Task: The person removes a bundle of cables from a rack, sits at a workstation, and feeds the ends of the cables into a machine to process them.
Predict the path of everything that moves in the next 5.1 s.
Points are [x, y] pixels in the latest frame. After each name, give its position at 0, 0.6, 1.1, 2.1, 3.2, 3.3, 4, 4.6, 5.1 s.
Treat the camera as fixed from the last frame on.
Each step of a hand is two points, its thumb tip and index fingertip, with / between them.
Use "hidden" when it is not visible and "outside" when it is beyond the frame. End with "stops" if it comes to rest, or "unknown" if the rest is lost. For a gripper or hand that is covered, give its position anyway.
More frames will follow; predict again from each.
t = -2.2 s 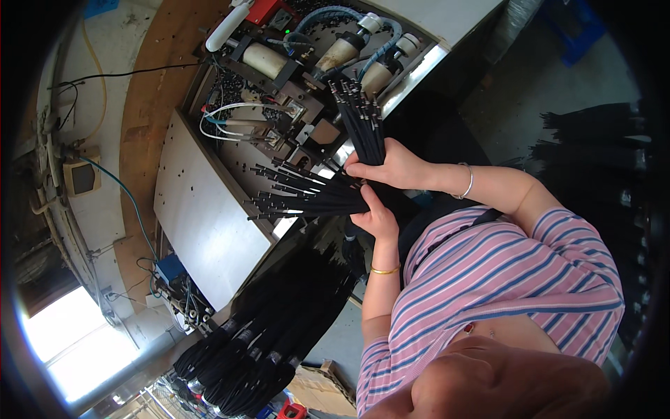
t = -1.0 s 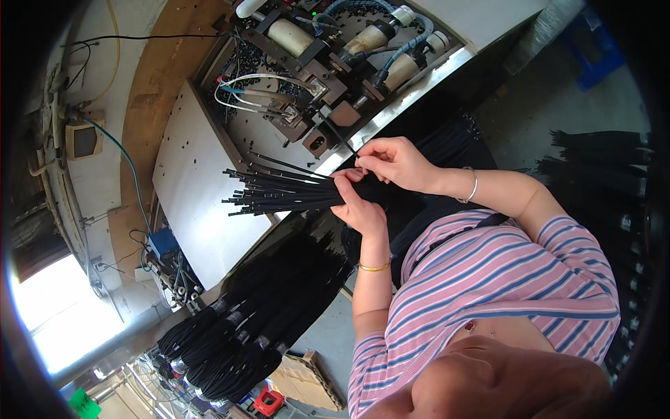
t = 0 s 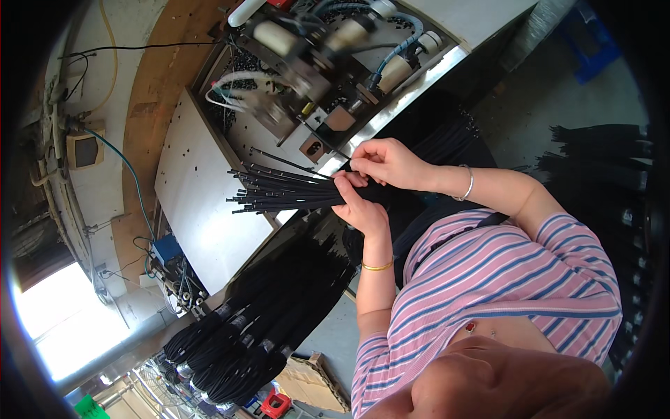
bundle of black cables: [308, 192] [332, 182] [328, 189] [334, 190] [333, 188] [332, 187] [328, 184] stops
left hand: [339, 177]/[349, 173] [368, 177]/[373, 169] [363, 178]/[367, 170] [368, 180]/[362, 166] [367, 177]/[365, 166] [366, 178]/[365, 167] [362, 176]/[361, 164] [358, 174]/[362, 171] [362, 173]/[357, 161]
right hand: [356, 163]/[356, 168] [383, 164]/[379, 160] [350, 158]/[352, 166] [355, 168]/[356, 167] [352, 165]/[354, 166] [352, 161]/[354, 165] [347, 169]/[352, 173] [349, 156]/[352, 163] [349, 174]/[351, 173]

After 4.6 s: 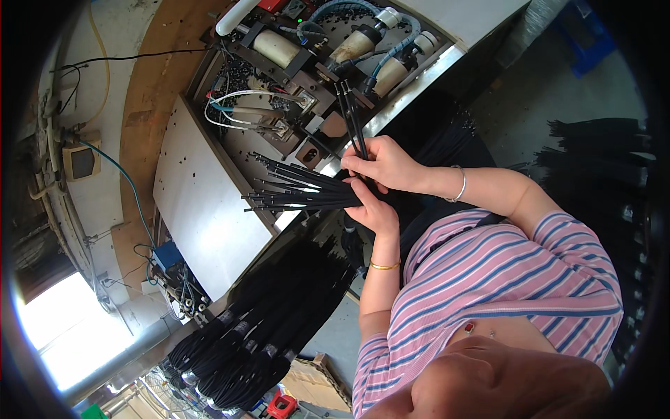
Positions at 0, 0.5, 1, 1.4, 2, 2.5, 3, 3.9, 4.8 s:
bundle of black cables: [320, 192] [325, 189] [321, 194] [311, 191] [315, 189] [322, 196] [323, 195] [337, 201] [341, 202]
left hand: [355, 180]/[359, 176] [359, 179]/[354, 166] [357, 182]/[354, 173] [342, 181]/[339, 168] [345, 180]/[344, 166] [353, 185]/[357, 178] [355, 185]/[359, 176] [371, 194]/[368, 179] [373, 194]/[371, 180]
right hand: [345, 162]/[348, 168] [346, 180]/[348, 179] [346, 164]/[346, 166] [333, 157]/[337, 167] [334, 170]/[338, 173] [343, 159]/[344, 164] [340, 163]/[340, 166] [348, 168]/[348, 175] [362, 174]/[364, 176]

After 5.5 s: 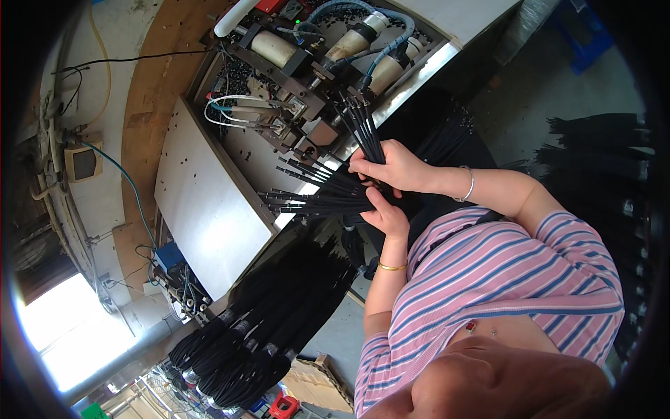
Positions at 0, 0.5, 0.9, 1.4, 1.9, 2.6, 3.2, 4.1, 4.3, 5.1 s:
bundle of black cables: [336, 197] [331, 195] [320, 191] [328, 189] [332, 193] [334, 193] [319, 187] [323, 194] [323, 194] [331, 197]
left hand: [371, 188]/[374, 174] [363, 185]/[364, 173] [352, 182]/[357, 173] [358, 179]/[353, 166] [365, 183]/[356, 167] [360, 181]/[358, 169] [349, 177]/[349, 163] [354, 182]/[360, 171] [355, 183]/[355, 171] [362, 184]/[355, 169]
right hand: [354, 168]/[354, 172] [354, 171]/[354, 170] [341, 159]/[340, 161] [342, 169]/[343, 167] [348, 165]/[351, 168] [349, 171]/[349, 170] [337, 159]/[339, 163] [339, 159]/[340, 163] [338, 158]/[339, 161] [343, 165]/[342, 167]

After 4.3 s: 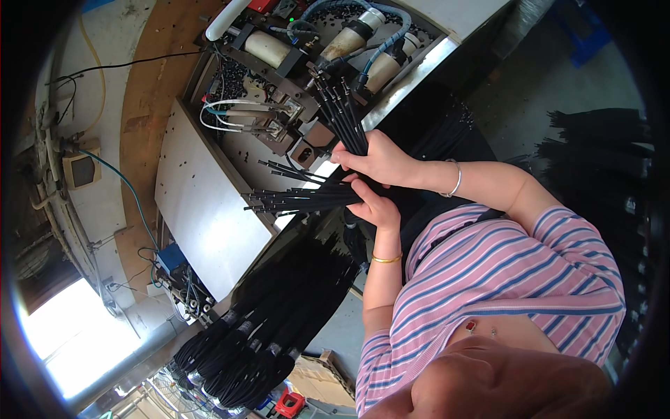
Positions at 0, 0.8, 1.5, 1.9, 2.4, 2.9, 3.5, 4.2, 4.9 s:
left hand: [354, 182]/[354, 170] [361, 184]/[354, 168] [355, 182]/[355, 167] [355, 179]/[356, 167] [346, 177]/[348, 162] [354, 179]/[354, 164] [345, 174]/[342, 157] [361, 178]/[362, 163] [355, 176]/[358, 161]

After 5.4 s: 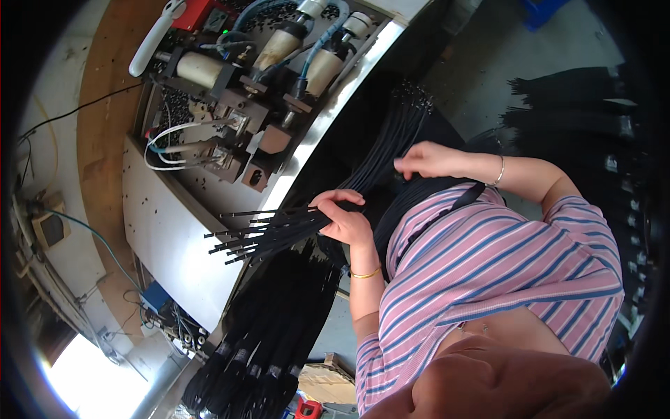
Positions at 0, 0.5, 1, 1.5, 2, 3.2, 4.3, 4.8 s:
bundle of black cables: [298, 223] [314, 186] [306, 202] [287, 204] [283, 203] [287, 204] [286, 205] [299, 209]
left hand: [322, 196]/[336, 194] [369, 184]/[368, 181] [344, 192]/[345, 176] [315, 193]/[323, 184] [307, 192]/[312, 183] [314, 191]/[326, 183] [307, 192]/[311, 179] [328, 196]/[330, 180]
right hand: [393, 157]/[402, 172] [324, 222]/[331, 201] [330, 201]/[326, 190] [294, 176]/[296, 182] [287, 176]/[287, 179] [293, 179]/[299, 181] [290, 178]/[294, 181] [313, 189]/[314, 187]

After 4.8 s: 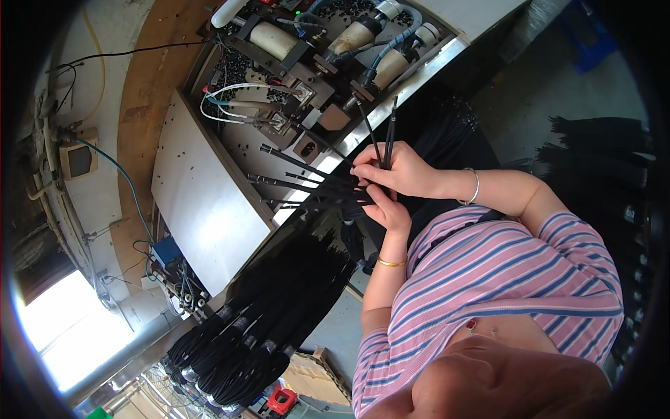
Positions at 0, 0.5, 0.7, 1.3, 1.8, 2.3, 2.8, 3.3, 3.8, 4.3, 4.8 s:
bundle of black cables: [338, 190] [333, 185] [334, 185] [347, 187] [342, 186] [344, 187] [339, 186] [341, 181] [331, 178] [334, 179] [348, 183]
left hand: [368, 184]/[371, 170] [363, 181]/[365, 162] [361, 180]/[363, 162] [370, 186]/[374, 171] [370, 184]/[372, 166] [367, 184]/[372, 170] [363, 181]/[368, 167] [363, 180]/[358, 159] [348, 173]/[361, 163] [354, 177]/[361, 162] [370, 184]/[377, 168]
right hand: [357, 173]/[357, 172] [348, 163]/[349, 170] [347, 163]/[348, 170] [359, 177]/[358, 175] [354, 167]/[353, 171] [356, 175]/[357, 174] [353, 164]/[352, 168] [352, 174]/[356, 171] [339, 155]/[343, 164] [338, 170]/[344, 169] [355, 169]/[357, 175]

